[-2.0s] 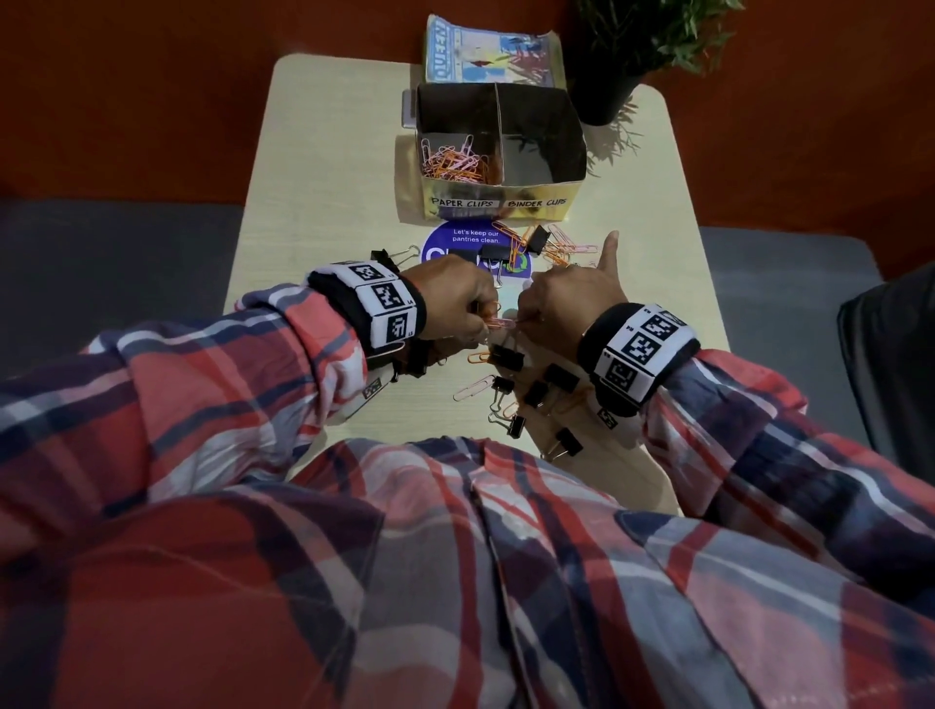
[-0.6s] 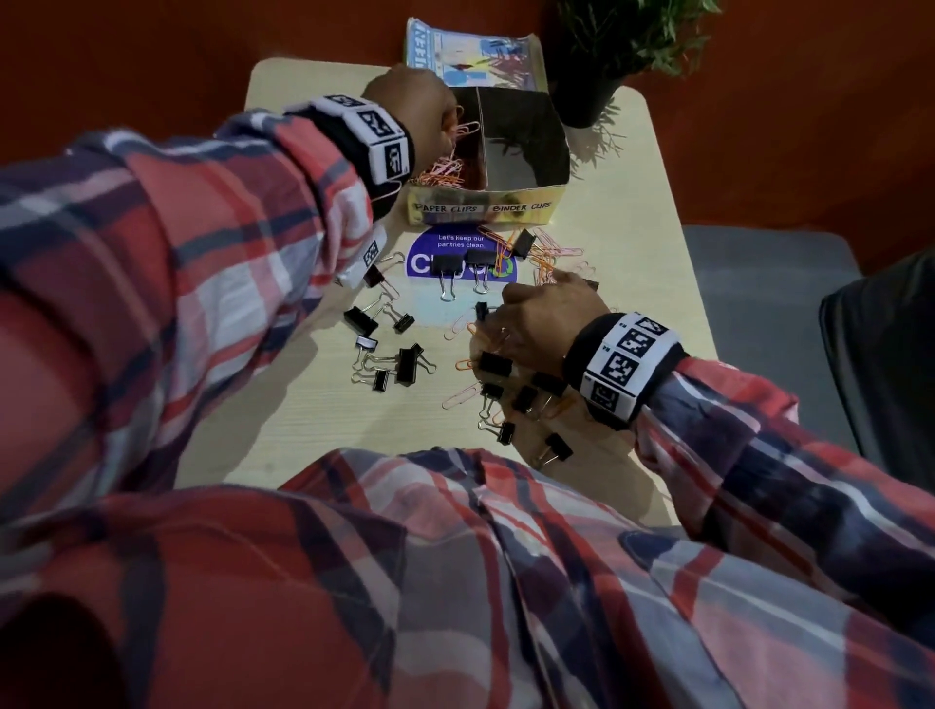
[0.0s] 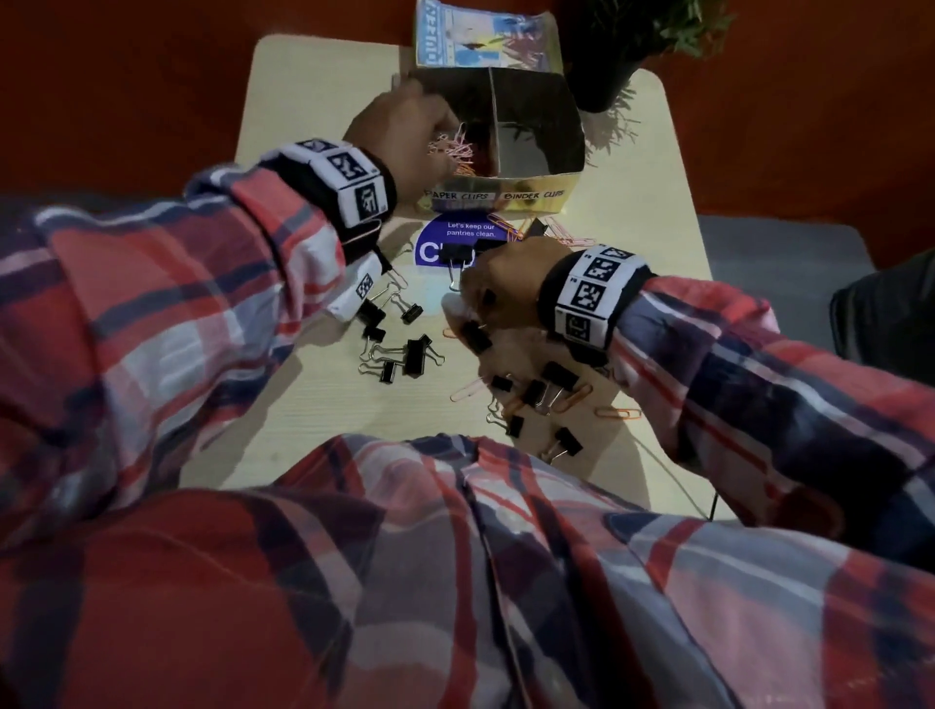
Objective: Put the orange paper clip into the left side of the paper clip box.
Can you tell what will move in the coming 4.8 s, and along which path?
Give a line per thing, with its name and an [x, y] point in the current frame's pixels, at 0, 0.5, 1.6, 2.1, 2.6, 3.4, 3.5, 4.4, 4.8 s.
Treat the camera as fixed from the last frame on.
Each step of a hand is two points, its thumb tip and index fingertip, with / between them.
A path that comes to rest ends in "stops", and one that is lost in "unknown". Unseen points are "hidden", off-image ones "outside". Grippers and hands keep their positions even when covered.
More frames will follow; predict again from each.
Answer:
orange paper clip: [453, 332] [459, 329] [480, 317] [485, 320] [475, 324] [487, 379] [487, 370] [475, 374] [485, 377]
tangle of pink and orange paper clips: [567, 249] [567, 249] [567, 249] [567, 249] [572, 301] [559, 297] [553, 291] [480, 105] [452, 147]
left hand: [452, 158]/[449, 128] [462, 335]/[458, 312] [458, 318]/[458, 308] [468, 317]/[460, 315] [461, 322]/[451, 317] [476, 380]/[464, 372] [475, 374]/[466, 366] [464, 372]/[461, 378] [461, 369]/[467, 377]
right hand: [479, 313]/[468, 299] [508, 308]/[508, 310] [452, 104]/[437, 123] [582, 196]/[575, 198] [577, 292]/[543, 273] [568, 288]/[565, 279] [561, 289]/[564, 279] [463, 19]/[471, 29] [453, 136]/[450, 139]

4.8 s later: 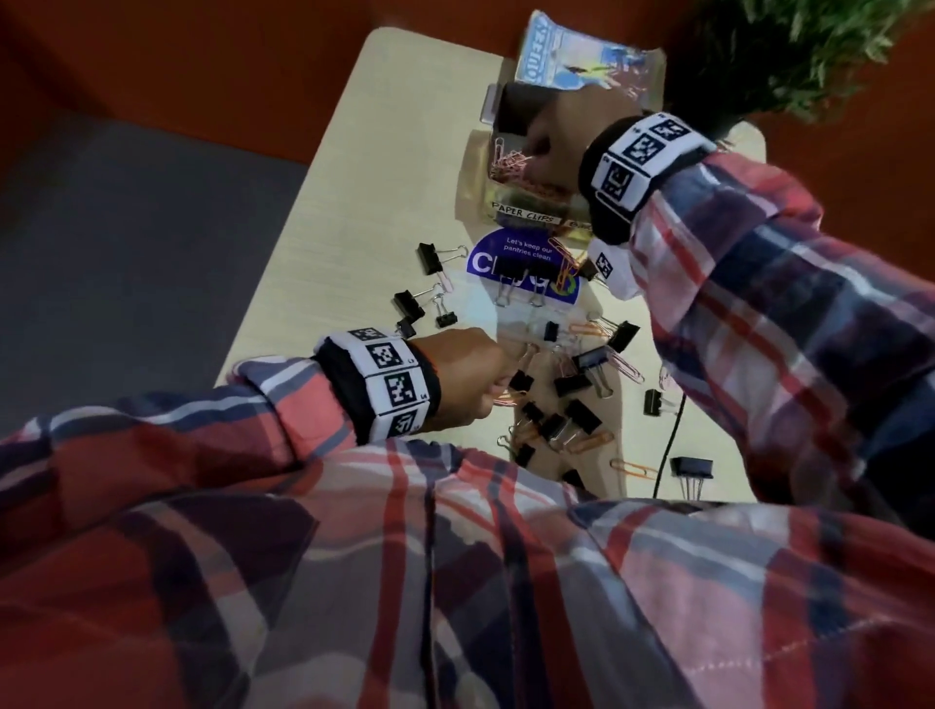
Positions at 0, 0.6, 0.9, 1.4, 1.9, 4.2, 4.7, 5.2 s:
orange paper clip: [505, 398] [551, 122] hidden hidden hidden hidden hidden hidden
bunch of orange paper clips: [564, 262] [564, 262] [564, 262] [564, 274] [564, 286] hidden hidden hidden
left hand: [484, 385]/[487, 394] [534, 133]/[527, 139] [545, 164]/[550, 143] [552, 281]/[582, 257] [552, 283]/[541, 275] [557, 356]/[572, 336] [559, 356]/[560, 347] [542, 345]/[536, 340]
right hand: [530, 155]/[527, 156] [620, 307]/[621, 300] [633, 277]/[634, 270] [609, 273]/[623, 269] [615, 282]/[627, 278] unknown

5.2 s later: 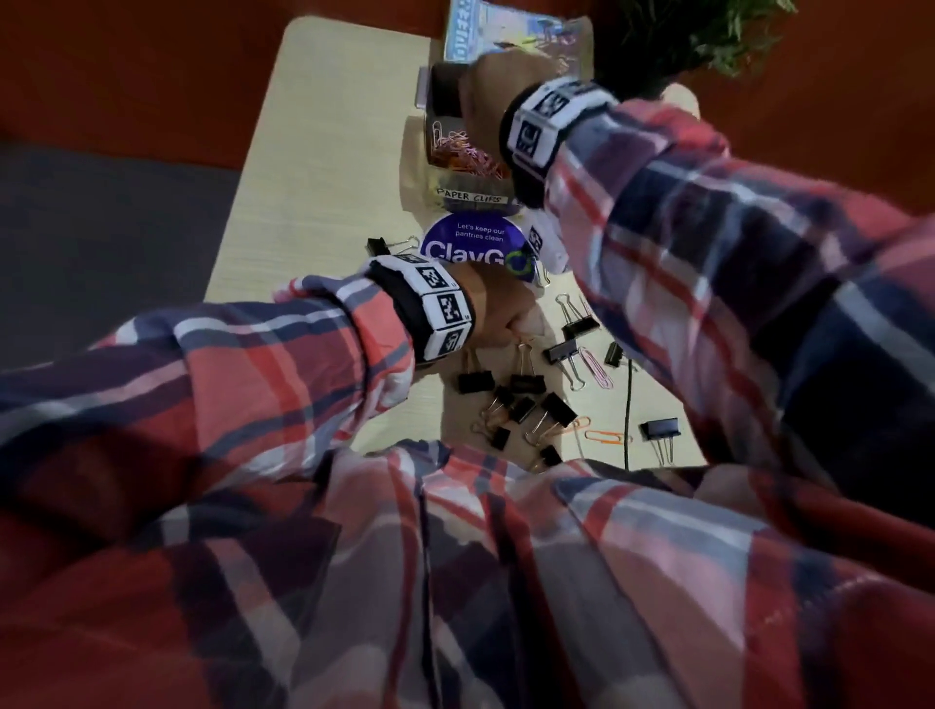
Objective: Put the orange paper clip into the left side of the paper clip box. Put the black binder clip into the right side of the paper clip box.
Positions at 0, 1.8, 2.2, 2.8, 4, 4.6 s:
left hand: [505, 328]/[498, 323] [534, 218]/[543, 197] [504, 408]/[511, 390] [492, 370]/[499, 346] [588, 372]/[589, 373] [565, 369]/[568, 371]
right hand: [465, 114]/[470, 97] [587, 321]/[610, 323] [589, 257]/[603, 244] [486, 125]/[491, 102] [642, 337]/[658, 332] [631, 371]/[634, 365]

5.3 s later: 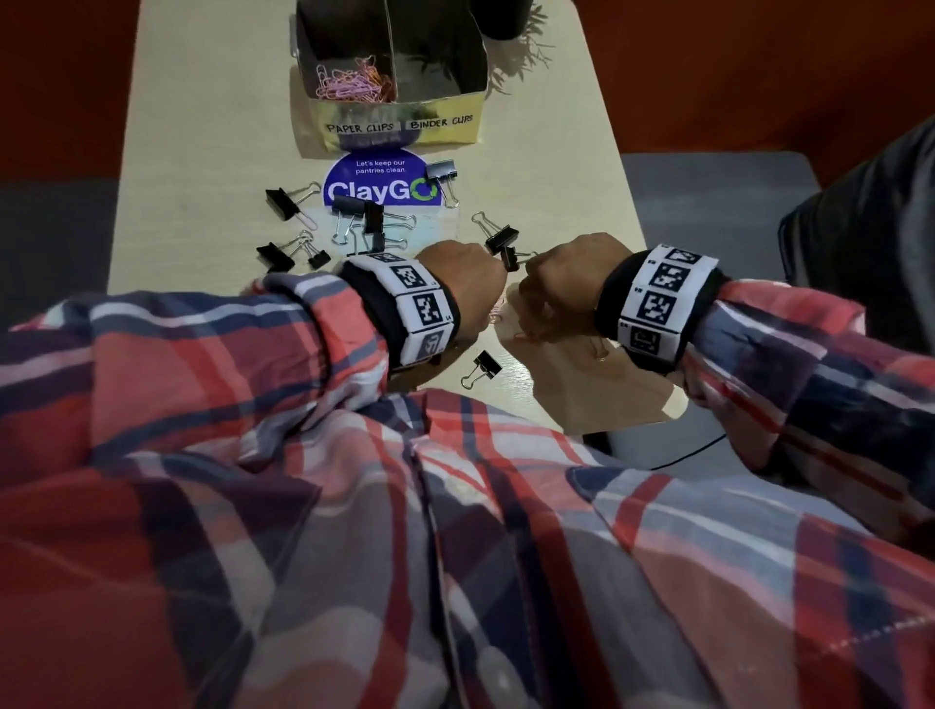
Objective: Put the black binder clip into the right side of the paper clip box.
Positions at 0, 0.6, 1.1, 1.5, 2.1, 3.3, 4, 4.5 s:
orange paper clip: [509, 310] [488, 293] hidden hidden hidden hidden hidden hidden
orange paper clip: [484, 312] [484, 312] [484, 312] [464, 290] [438, 263] hidden hidden hidden
small bunch of pink and orange paper clips: [497, 313] [466, 299] [425, 306] [382, 279] hidden hidden hidden hidden
large black binder clip: [584, 323] [584, 323] [584, 323] [584, 323] [584, 323] [584, 323] [584, 323] [557, 267]
left hand: [479, 302]/[476, 294] [457, 307]/[441, 298] [421, 308]/[408, 310] [393, 233]/[390, 237] [348, 86]/[329, 76] [295, 210]/[296, 219] [328, 107]/[327, 97] [339, 53]/[343, 48]
right hand: [520, 320]/[536, 309] [509, 301]/[517, 295] [453, 167]/[450, 174] [480, 293]/[473, 288] [495, 301]/[492, 294] [337, 67]/[330, 61] [560, 310]/[578, 281] [540, 280]/[552, 249]

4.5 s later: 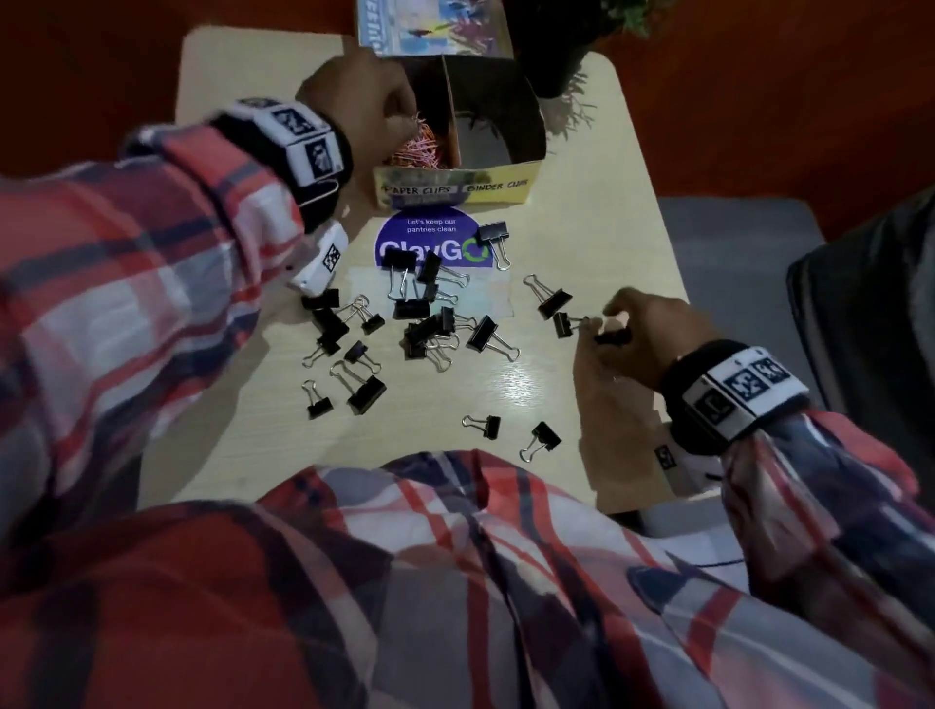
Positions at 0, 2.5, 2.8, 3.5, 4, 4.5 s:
bunch of black binder clips: [329, 322] hidden [494, 148] [491, 149] hidden hidden
bunch of black binder clips: [427, 332] hidden [447, 322] [502, 283] [474, 97] [494, 147]
large black binder clip: [365, 393] [365, 393] [365, 393] [398, 375] [435, 364] [448, 349]

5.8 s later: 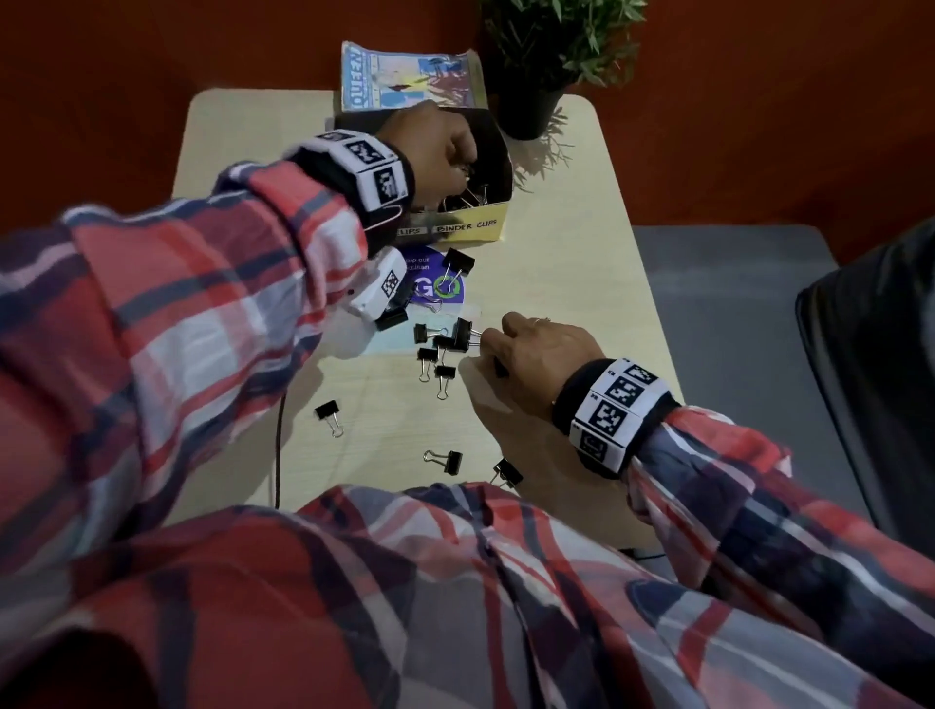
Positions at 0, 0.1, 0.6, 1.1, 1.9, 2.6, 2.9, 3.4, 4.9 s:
black binder clip: [500, 367] [498, 369] [489, 357] [480, 179] hidden hidden hidden hidden hidden
bunch of black binder clips: [388, 296] [388, 296] [388, 296] [388, 296] [426, 307] [459, 317] [442, 297] [485, 159] hidden
bunch of black binder clips: [451, 338] [451, 338] [451, 338] [451, 338] [451, 338] [451, 338] [451, 338] [445, 353] [435, 362]
small black binder clip: [327, 409] [327, 409] [349, 407] hidden hidden hidden hidden hidden hidden
left hand: [454, 175]/[470, 157] [437, 186]/[448, 166] [348, 413]/[366, 390] [448, 448]/[464, 429] [439, 367]/[476, 317] [435, 340]/[456, 338] [438, 307]/[447, 314] [490, 159]/[490, 163] [423, 420]/[423, 378]
right hand: [478, 350]/[482, 336] [473, 352]/[478, 338] [481, 349]/[473, 327] [486, 179]/[472, 178] [532, 233]/[524, 209] [495, 467]/[495, 477] [522, 443]/[518, 432] [455, 390]/[411, 364] [466, 340]/[449, 333]

